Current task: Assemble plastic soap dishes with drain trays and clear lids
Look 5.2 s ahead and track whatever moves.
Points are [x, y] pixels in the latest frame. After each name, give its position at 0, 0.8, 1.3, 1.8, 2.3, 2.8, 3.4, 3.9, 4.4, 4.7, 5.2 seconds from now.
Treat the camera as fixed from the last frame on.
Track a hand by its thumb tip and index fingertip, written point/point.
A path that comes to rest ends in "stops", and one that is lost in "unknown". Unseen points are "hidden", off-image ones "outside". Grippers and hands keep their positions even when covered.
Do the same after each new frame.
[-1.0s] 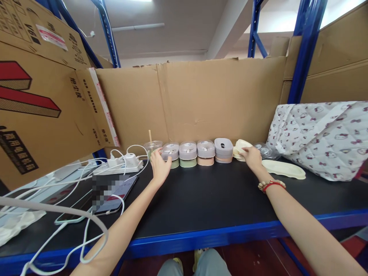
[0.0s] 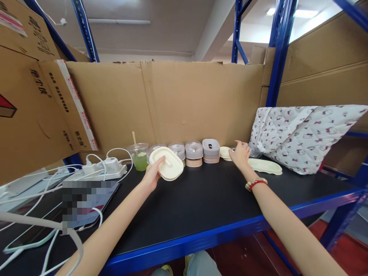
cream plastic soap dish tray: [167, 163] [176, 171] [178, 171] [178, 172] [178, 172] [177, 172] [168, 160] [173, 165] [164, 165] [177, 181] [176, 182]
lavender slotted soap dish body: [211, 146] [210, 146] [212, 144] [210, 146] [212, 142] [212, 143] [182, 146] [184, 156] [193, 151] [181, 163] [179, 168]
left hand: [164, 158]/[164, 156] [173, 162]/[176, 163] [170, 159]/[176, 162] [170, 160]/[178, 163] [170, 161]/[177, 164] [170, 161]/[177, 163] [155, 155]/[163, 151] [163, 154]/[169, 153] [156, 157]/[159, 157] [171, 154]/[177, 153] [175, 160]/[174, 157]
right hand: [231, 149]/[233, 143] [212, 155]/[210, 152] [212, 152]/[211, 150] [205, 154]/[209, 151] [206, 149]/[212, 150] [210, 145]/[214, 147] [185, 165]/[188, 162] [180, 163]/[181, 152] [194, 148]/[194, 151] [183, 158]/[184, 153] [183, 157]/[178, 150]

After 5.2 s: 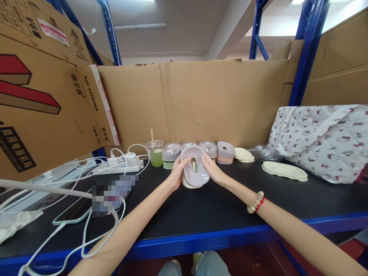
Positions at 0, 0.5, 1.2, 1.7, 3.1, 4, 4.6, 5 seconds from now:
cream plastic soap dish tray: [193, 179] [192, 169] [196, 175] [200, 177] hidden hidden hidden hidden
lavender slotted soap dish body: [194, 166] [192, 169] [197, 174] [201, 177] [196, 170] [194, 166] [188, 178] [167, 175]
clear plastic lid with sticker: [263, 150] [263, 150] [264, 150] [262, 150] [196, 168] [194, 163] [189, 174] [168, 171]
left hand: [191, 158]/[189, 155] [193, 155]/[188, 157] [192, 164]/[198, 166] [197, 167]/[202, 171] [197, 161]/[191, 153] [191, 156]/[184, 151] [200, 180]/[200, 167] [189, 173]/[191, 166]
right hand: [200, 155]/[193, 149] [194, 162]/[193, 155] [254, 151]/[260, 144] [259, 148]/[264, 141] [197, 167]/[197, 151] [196, 175]/[197, 157] [199, 167]/[197, 164] [241, 150]/[237, 145]

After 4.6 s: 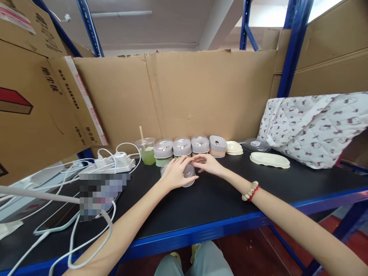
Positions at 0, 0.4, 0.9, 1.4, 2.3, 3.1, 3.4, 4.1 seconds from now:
lavender slotted soap dish body: [181, 173] [160, 172] stops
clear plastic lid with sticker: [181, 170] [160, 169] [157, 167] stops
lavender slotted soap dish body: [217, 143] [217, 143] [218, 143] [219, 144] [220, 140] [217, 143] [219, 141] [178, 150]
left hand: [193, 174]/[193, 162] [182, 169]/[184, 162] [186, 162]/[188, 160] [183, 168]/[183, 163] [183, 159]/[186, 158] [183, 159]/[185, 158] [184, 160]/[187, 159] [178, 148]/[175, 146]
right hand: [191, 162]/[190, 160] [233, 143]/[229, 138] [221, 149]/[216, 149] [218, 155]/[213, 147] [217, 152]/[213, 141] [211, 153]/[212, 141] [212, 148]/[213, 143] [188, 165]/[184, 151]

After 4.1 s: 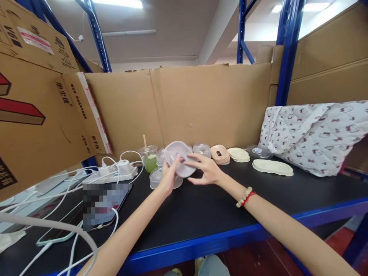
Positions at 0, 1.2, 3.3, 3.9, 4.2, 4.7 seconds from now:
lavender slotted soap dish body: [181, 159] [171, 156] [187, 172] [187, 167] [187, 164] [191, 169]
cream plastic soap dish tray: [238, 153] [181, 155] [188, 169] hidden hidden hidden
clear plastic lid with sticker: [258, 152] [258, 152] [255, 150] [190, 163] [190, 163] [191, 171]
left hand: [180, 156]/[177, 154] [167, 153]/[173, 151] [179, 160]/[184, 162] unknown
right hand: [190, 173]/[186, 159] [186, 170]/[185, 160] [245, 151]/[257, 145] [185, 173]/[189, 153] [191, 162]/[194, 153] [191, 171]/[192, 159]

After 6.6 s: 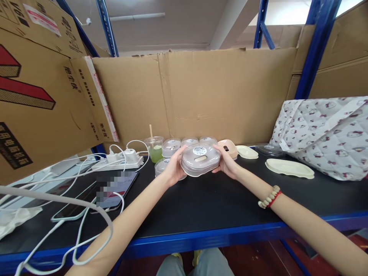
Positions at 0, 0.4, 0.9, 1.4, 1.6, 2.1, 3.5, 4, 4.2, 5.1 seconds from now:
lavender slotted soap dish body: [200, 161] [200, 175] [204, 174] [198, 167] [197, 160] [198, 164] [204, 169] [202, 170] [202, 169] [207, 169]
cream plastic soap dish tray: [200, 159] [200, 173] hidden hidden hidden hidden hidden hidden hidden hidden
clear plastic lid with sticker: [200, 156] [201, 172] [211, 180] [203, 168] [198, 159] [199, 162] [204, 164] [202, 165] [201, 164] [210, 164]
peach slotted soap dish body: [228, 149] [228, 149] [228, 149] [228, 149] [228, 149] [228, 149] [228, 149] [228, 149] [224, 148] [231, 135]
left hand: [186, 145]/[197, 152] [194, 152]/[209, 163] [196, 159]/[207, 164] [196, 156]/[205, 156] [181, 151]/[200, 152] [185, 152]/[202, 152] [190, 154]/[188, 151] [197, 173]/[193, 166] [196, 172]/[192, 166] [200, 160]/[199, 157]
right hand: [211, 145]/[204, 149] [205, 150]/[201, 154] [203, 157]/[203, 162] [200, 159]/[196, 152] [197, 173]/[195, 145] [197, 169]/[194, 147] [208, 153]/[206, 160] [209, 155]/[212, 161] [221, 147]/[222, 154] [228, 145]/[227, 142]

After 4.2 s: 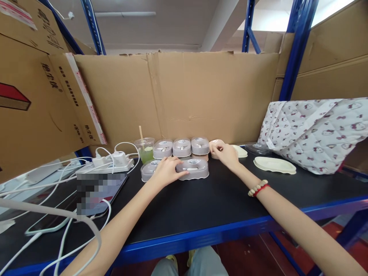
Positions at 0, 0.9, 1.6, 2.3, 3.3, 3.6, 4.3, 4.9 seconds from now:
clear plastic lid with sticker: [192, 165] [199, 164] stops
peach slotted soap dish body: [215, 148] [221, 135] [179, 152] [178, 149] [192, 156] [183, 158] [182, 160] [189, 158]
cream plastic soap dish tray: [240, 151] [240, 151] [232, 149] [216, 126] [192, 155] [185, 156] [184, 158] [188, 156]
clear plastic lid with sticker: [256, 149] [256, 149] [256, 149] [256, 149] [256, 149] [256, 149] [249, 150] [234, 126]
left hand: [188, 172]/[183, 166] [190, 161]/[190, 157] [170, 149]/[178, 147] [171, 147]/[182, 147] [189, 157]/[187, 154] [178, 155]/[182, 152] [175, 155]/[181, 152] [181, 152]/[187, 150]
right hand: [212, 147]/[213, 153] [219, 145]/[218, 141] [231, 150]/[229, 142] [217, 141]/[214, 140] [195, 154]/[192, 146] [225, 138]/[225, 135] [240, 154]/[248, 146] [231, 130]/[237, 125]

